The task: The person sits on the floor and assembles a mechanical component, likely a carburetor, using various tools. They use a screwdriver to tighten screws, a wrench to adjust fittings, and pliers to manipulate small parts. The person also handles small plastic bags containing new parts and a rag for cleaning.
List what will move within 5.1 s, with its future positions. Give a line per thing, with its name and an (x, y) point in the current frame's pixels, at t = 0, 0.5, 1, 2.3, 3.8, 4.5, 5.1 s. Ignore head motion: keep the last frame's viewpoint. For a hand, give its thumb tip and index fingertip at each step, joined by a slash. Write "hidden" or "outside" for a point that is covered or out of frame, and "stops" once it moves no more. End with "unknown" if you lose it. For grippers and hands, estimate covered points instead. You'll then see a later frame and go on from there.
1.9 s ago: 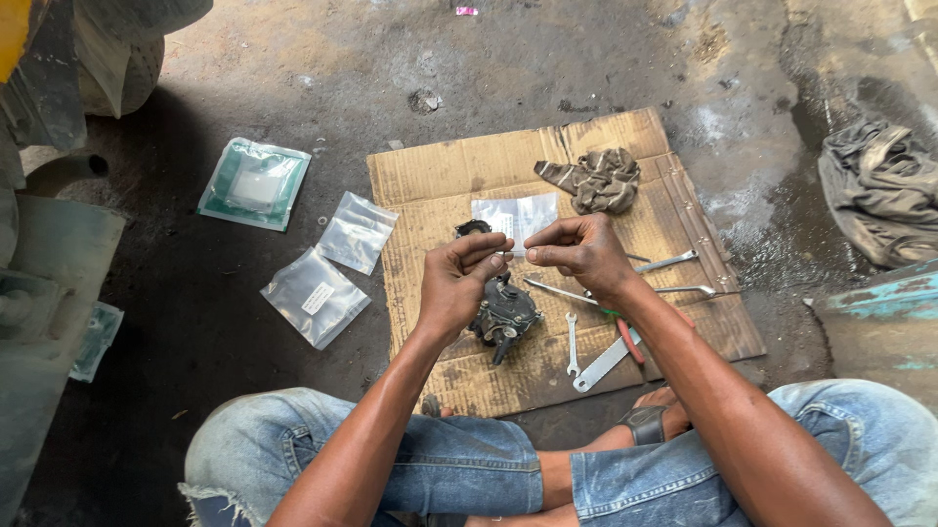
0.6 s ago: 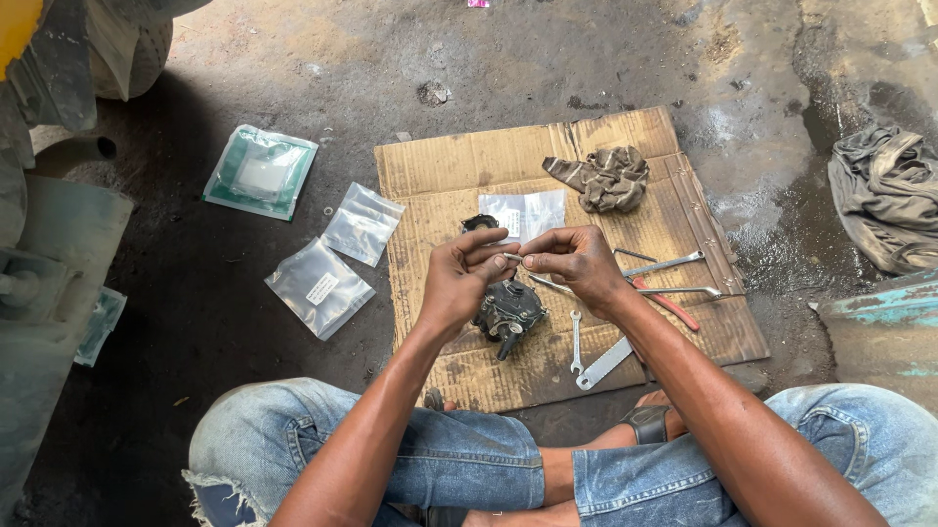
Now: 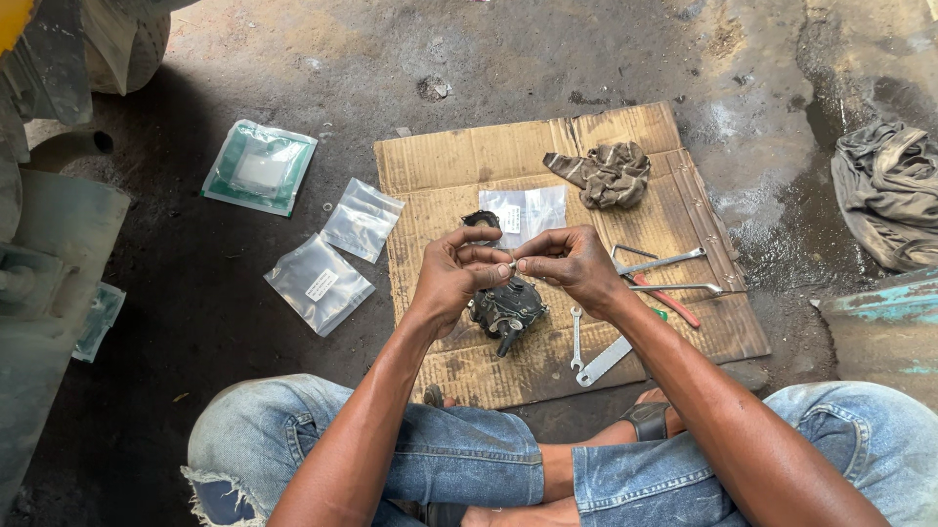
round black carburetor body: (509, 307) (509, 307) (509, 307) (494, 326) (503, 325) stops
small metal screw: (513, 266) (516, 277) (516, 269) (494, 279) (496, 263) hidden hidden
left hand: (507, 271)/(498, 235) (510, 281)/(502, 245) (507, 270)/(496, 235) (489, 302)/(486, 294) (497, 302)/(497, 293) (497, 297)/(509, 284) (499, 294)/(511, 282)
right hand: (521, 267)/(518, 258) (518, 280)/(521, 276) (522, 274)/(520, 264) (506, 285)/(506, 270) (515, 272)/(502, 252) (491, 282)/(484, 284) (506, 280)/(486, 278)

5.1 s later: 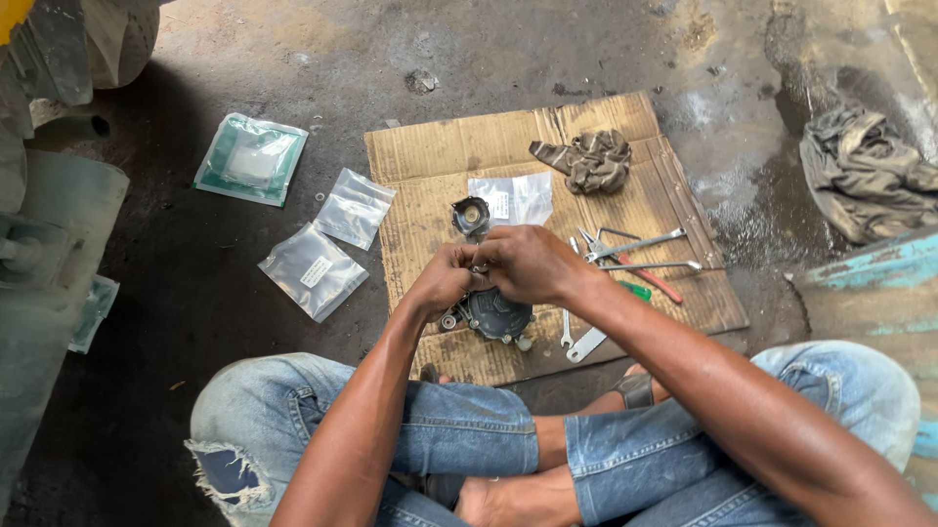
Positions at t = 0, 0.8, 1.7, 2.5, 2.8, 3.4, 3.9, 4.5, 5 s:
round black carburetor body: (497, 309) (494, 303) (465, 309) (480, 301) (482, 301) (489, 301) (489, 304) (495, 298) (499, 297)
dark hex key: (619, 233) (619, 233) (619, 233) (619, 233) (619, 233) (619, 233) (559, 212) (484, 217) (416, 249)
left hand: (489, 282)/(501, 270) (495, 279)/(505, 262) (463, 280)/(466, 263) (481, 270)/(483, 247) (483, 272)/(485, 250) (491, 270)/(491, 246) (489, 271)/(490, 248) (497, 265)/(494, 241) (501, 263)/(499, 242)
right hand: (496, 266)/(477, 264) (508, 228)/(543, 253) (481, 263)/(482, 255) (619, 225)/(614, 203) (579, 234)/(586, 215) (570, 230)/(577, 222) (576, 224)/(560, 218) (496, 219)/(493, 197) (481, 228)/(486, 221)

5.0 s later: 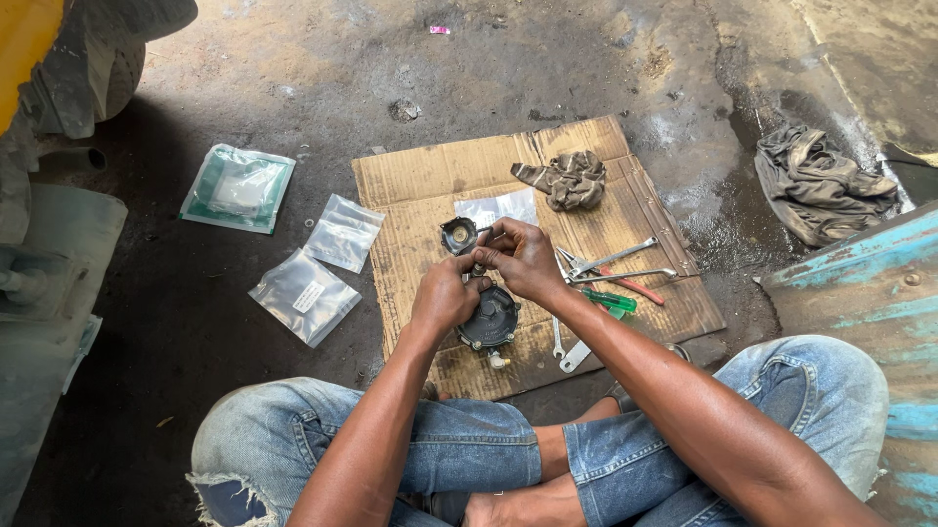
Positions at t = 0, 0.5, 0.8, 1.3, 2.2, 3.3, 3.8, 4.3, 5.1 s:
dark hex key: (488, 240) (481, 248) (482, 250) (483, 254) (490, 258) (500, 264) (501, 265) (489, 263) hidden
right hand: (468, 247)/(473, 241) (479, 261)/(459, 227) (470, 261)/(453, 227) (473, 239)/(478, 230) (481, 232)/(481, 231) (502, 250)/(508, 247) (493, 240)/(499, 237) (487, 264)/(485, 253) (486, 257)/(488, 244)

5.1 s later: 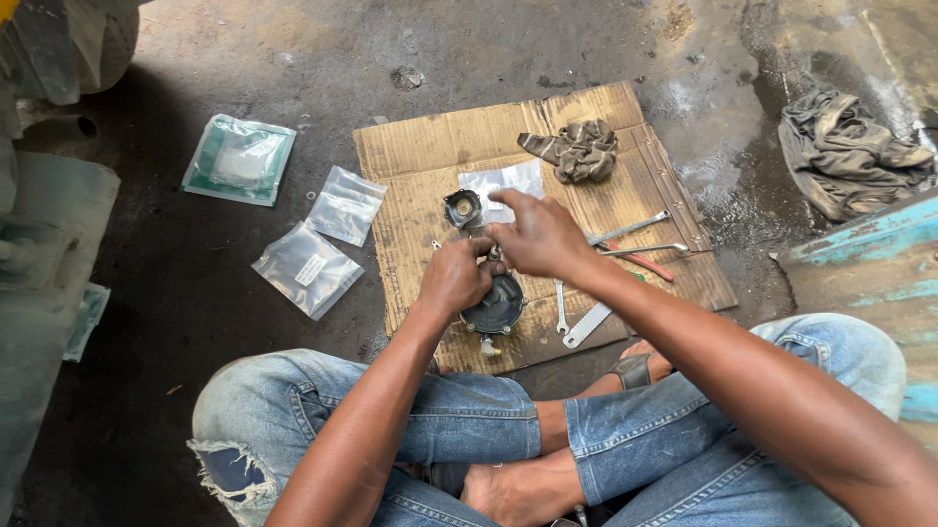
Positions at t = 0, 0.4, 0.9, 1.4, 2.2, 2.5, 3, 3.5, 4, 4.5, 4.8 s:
right hand: (491, 231)/(494, 217) (497, 214)/(493, 212) (500, 236)/(501, 230) (502, 214)/(496, 211) (489, 254)/(487, 244) (481, 251)/(498, 235) (498, 227)/(506, 220) (494, 250)/(493, 235) (489, 205)/(495, 207) (489, 228)/(510, 217) (480, 228)/(483, 219)

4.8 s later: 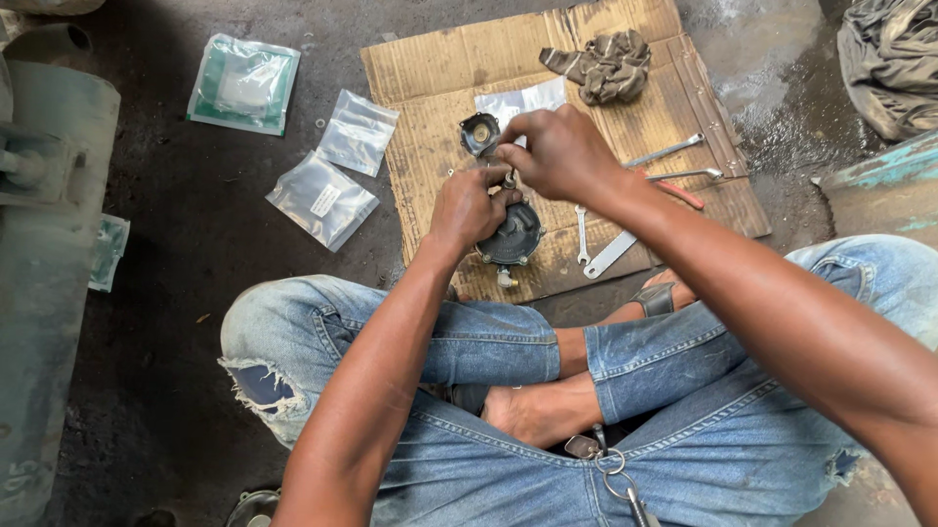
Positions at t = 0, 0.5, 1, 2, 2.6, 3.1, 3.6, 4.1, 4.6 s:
dark hex key: (511, 170) (519, 168) (526, 166) (526, 165) (513, 180) (526, 169) (528, 174) (534, 168) hidden
right hand: (498, 153)/(501, 144) (518, 185)/(515, 164) (512, 130)/(503, 131) (514, 131)/(519, 135) (509, 174)/(501, 171) (528, 149)/(532, 147) (521, 174)/(533, 163) (531, 149)/(533, 161) (543, 157)/(533, 141)

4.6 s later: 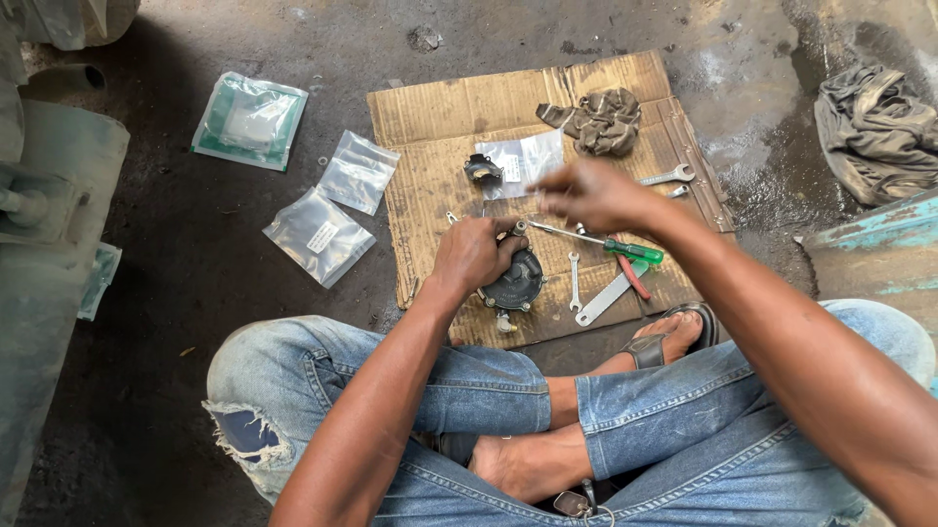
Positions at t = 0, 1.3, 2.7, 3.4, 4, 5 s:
metal elbow fitting: hidden (528, 231) (526, 233) (539, 226) (552, 229) (553, 228)
left hand: (525, 242)/(518, 225) (531, 248)/(528, 227) (536, 246)/(530, 235) (531, 243)/(506, 247) (542, 251)/(499, 248) (542, 250)/(499, 252)
right hand: (539, 204)/(529, 187) (531, 225)/(528, 220) (536, 232)/(535, 241) (561, 254)/(558, 239) (554, 275)/(546, 205) (553, 284)/(568, 183)

